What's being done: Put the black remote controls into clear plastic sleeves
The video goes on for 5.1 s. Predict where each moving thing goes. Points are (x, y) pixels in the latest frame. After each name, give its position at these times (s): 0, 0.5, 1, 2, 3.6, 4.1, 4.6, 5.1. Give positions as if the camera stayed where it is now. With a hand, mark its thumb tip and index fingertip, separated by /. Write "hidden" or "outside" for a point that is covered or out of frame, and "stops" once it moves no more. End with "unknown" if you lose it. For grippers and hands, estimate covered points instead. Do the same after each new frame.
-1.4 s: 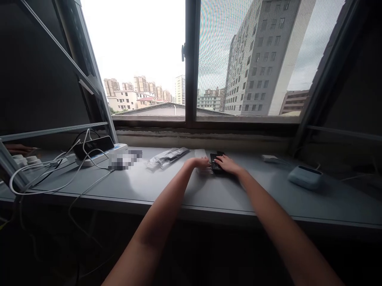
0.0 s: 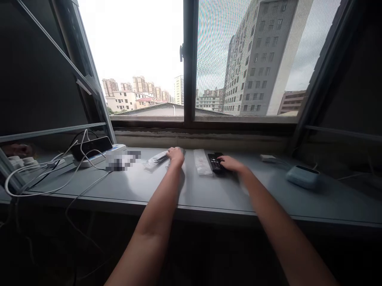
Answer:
clear plastic sleeve: (173, 157) (182, 159) (189, 148) (199, 147) (187, 148) (194, 153) (202, 159) (204, 163)
black remote control: (175, 156) (182, 159) (189, 149) (203, 148) (206, 146) (243, 138) (240, 151) (237, 160)
left hand: (179, 155)/(177, 151) (184, 156)/(177, 153) (188, 145)/(187, 147) (200, 147)/(201, 149) (181, 150)/(183, 150) unknown
right hand: (219, 162)/(217, 159) (222, 163)/(222, 155) (223, 156)/(222, 152) (210, 153)/(208, 153) (220, 146)/(216, 141) (257, 136)/(258, 131) (239, 142)/(236, 142) (236, 156)/(238, 151)

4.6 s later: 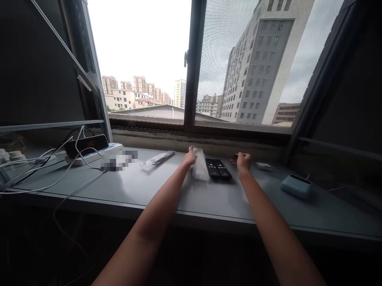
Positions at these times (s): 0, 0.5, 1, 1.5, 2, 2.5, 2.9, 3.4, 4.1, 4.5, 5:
black remote control: (238, 158) (234, 167) (234, 167) (229, 168) (228, 169) stops
left hand: (198, 157)/(194, 149) (206, 164)/(201, 163) (207, 171)/(206, 167) (195, 161)/(193, 160) (197, 163)/(196, 161) (196, 164)/(193, 161) (191, 163)/(189, 159) (194, 164)/(193, 161) (193, 162)/(194, 161) (191, 161)/(195, 161) (169, 158)/(167, 154)
right hand: (237, 149)/(234, 149) (233, 162)/(235, 158) (229, 166)/(232, 165) (227, 164)/(228, 163) (223, 165)/(225, 163) (220, 164)/(224, 163) (217, 165)/(220, 162) (220, 164)/(221, 163) (224, 165)/(222, 163) (225, 167)/(224, 163) (223, 165)/(225, 164)

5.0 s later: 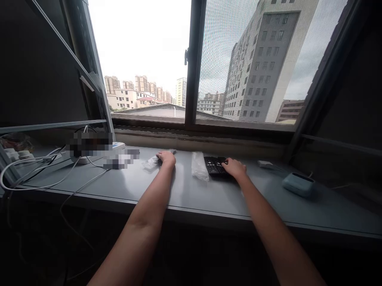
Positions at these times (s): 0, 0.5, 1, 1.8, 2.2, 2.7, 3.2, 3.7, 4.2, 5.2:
clear plastic sleeve: (159, 160) (175, 164) (182, 159) (197, 150) (199, 151) (199, 145) (202, 148) (182, 142) (201, 161) (200, 166)
black remote control: (163, 157) (175, 162) (183, 158) (199, 151) (201, 153) (203, 149) (204, 151) (214, 139) (242, 148) (238, 164)
right hand: (224, 163)/(226, 162) (225, 164)/(226, 162) (227, 164)/(226, 162) (211, 153)/(209, 155) (210, 156)/(205, 154) (211, 156)/(205, 153) (212, 157)/(205, 153) (229, 145)/(228, 139) (239, 144)/(240, 143) (235, 163)/(236, 163)

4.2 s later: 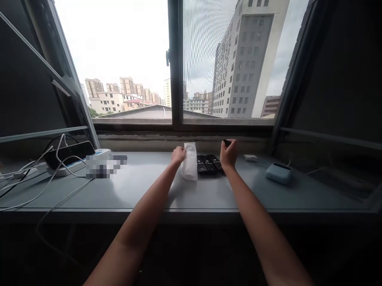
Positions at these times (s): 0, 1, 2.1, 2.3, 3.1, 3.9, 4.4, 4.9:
black remote control: (227, 145) (224, 160) stops
left hand: (185, 150)/(186, 151) (191, 165)/(194, 164) (191, 160)/(182, 161) (189, 164)/(182, 160) (182, 157)/(179, 158) (186, 153)/(182, 154) (197, 163)/(190, 157) (195, 167)/(194, 161)
right hand: (224, 141)/(225, 140) (223, 159)/(224, 159) (221, 160)/(222, 159) stops

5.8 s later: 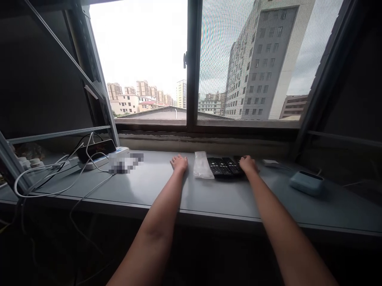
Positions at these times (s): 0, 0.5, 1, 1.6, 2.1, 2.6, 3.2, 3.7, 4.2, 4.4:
clear plastic sleeve: (203, 165) (203, 165) (201, 163) (206, 154) (204, 151) (198, 151) (201, 146) (205, 148) (195, 148) (185, 147)
right hand: (244, 158)/(243, 158) (244, 157)/(245, 156) (207, 175)/(205, 167) (218, 153)/(218, 155) (215, 157)/(214, 159) (211, 162)/(208, 156) (215, 157)/(211, 146) (214, 159)/(209, 148) (212, 160)/(207, 148) (230, 159)/(228, 151)

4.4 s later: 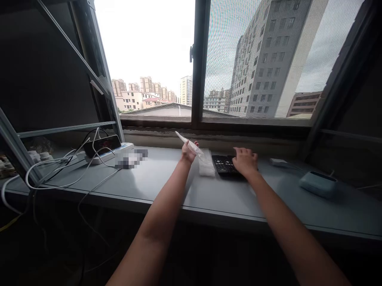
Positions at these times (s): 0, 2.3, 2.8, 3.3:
clear plastic sleeve: (189, 145) (180, 142) (182, 143) hidden
black remote control: (248, 163) (210, 155) (203, 159) (207, 148)
left hand: (188, 141)/(192, 139) (175, 141)/(185, 138) (177, 144)/(189, 139) unknown
right hand: (236, 157)/(234, 149) (217, 163)/(212, 154) (210, 171)/(202, 154) (213, 162)/(215, 140)

